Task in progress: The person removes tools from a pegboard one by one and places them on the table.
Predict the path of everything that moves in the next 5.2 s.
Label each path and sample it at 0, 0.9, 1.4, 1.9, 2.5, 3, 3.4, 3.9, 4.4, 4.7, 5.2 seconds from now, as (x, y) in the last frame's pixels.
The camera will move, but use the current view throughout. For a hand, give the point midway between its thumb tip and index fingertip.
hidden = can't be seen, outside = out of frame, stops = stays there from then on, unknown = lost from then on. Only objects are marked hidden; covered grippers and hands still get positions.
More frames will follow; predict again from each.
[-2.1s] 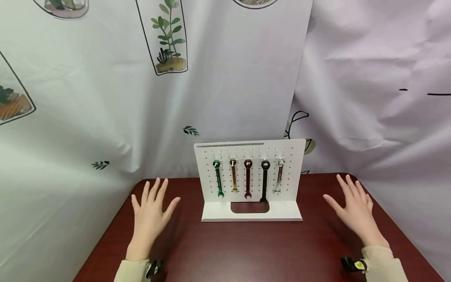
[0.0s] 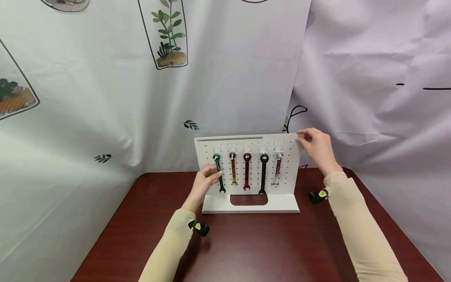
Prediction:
green wrench: (220, 174) (219, 175) (216, 178) (206, 182) (185, 190) (187, 200) (190, 207) (191, 213) stops
left hand: (217, 171) (217, 173) (215, 176) (203, 178) (182, 184) (184, 195) (187, 203) (190, 209) stops

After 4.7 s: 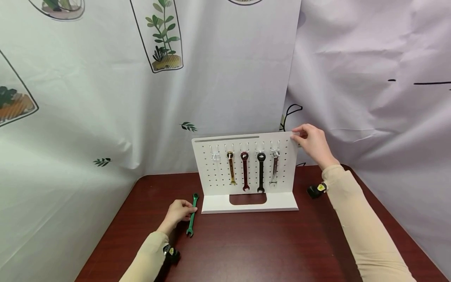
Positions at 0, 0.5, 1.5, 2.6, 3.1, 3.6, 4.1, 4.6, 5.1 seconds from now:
left hand: (190, 212) (190, 212) (190, 212) (193, 199) (206, 183) (219, 171) (228, 167) stops

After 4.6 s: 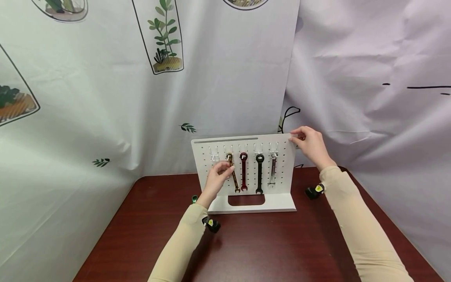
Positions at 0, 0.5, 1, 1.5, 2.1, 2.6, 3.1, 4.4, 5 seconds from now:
gold wrench: (233, 173) (232, 174) (230, 177) (228, 180) (208, 179) (190, 181) (179, 193) (183, 211) (183, 215)
left hand: (230, 167) (229, 167) (228, 170) (226, 172) (206, 170) (186, 174) (176, 183) (180, 203) (181, 209)

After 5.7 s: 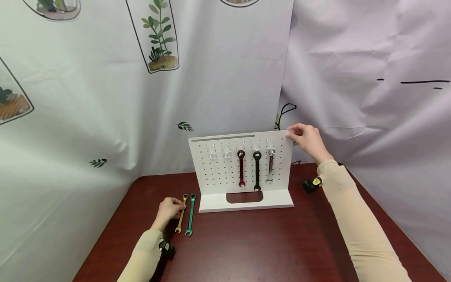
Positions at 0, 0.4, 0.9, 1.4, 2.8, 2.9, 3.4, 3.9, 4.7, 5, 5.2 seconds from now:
left hand: (179, 209) (178, 209) (179, 209) (178, 210) (197, 183) (200, 181) (217, 174) (231, 169) (240, 164) stops

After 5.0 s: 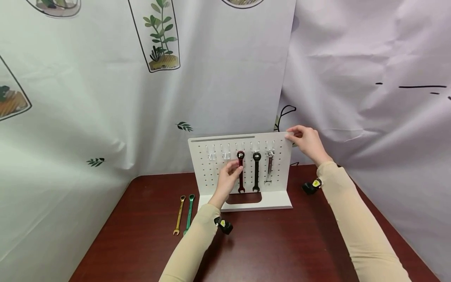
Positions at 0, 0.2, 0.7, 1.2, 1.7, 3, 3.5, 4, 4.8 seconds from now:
red wrench: (241, 172) (241, 173) (240, 175) (241, 177) (235, 171) (169, 183) (169, 198) (170, 207) (170, 214)
left hand: (239, 165) (239, 165) (238, 169) (239, 170) (232, 163) (163, 172) (165, 186) (165, 197) (167, 205)

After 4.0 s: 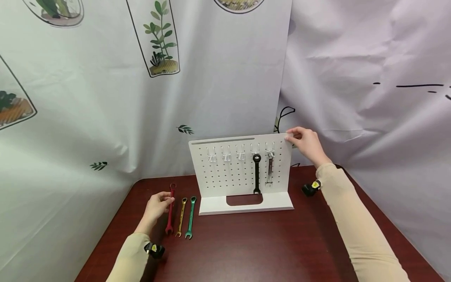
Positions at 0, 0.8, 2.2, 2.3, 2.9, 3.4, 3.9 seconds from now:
left hand: (167, 199) (169, 207) (171, 204) (171, 202) (192, 190) (208, 186) (222, 183)

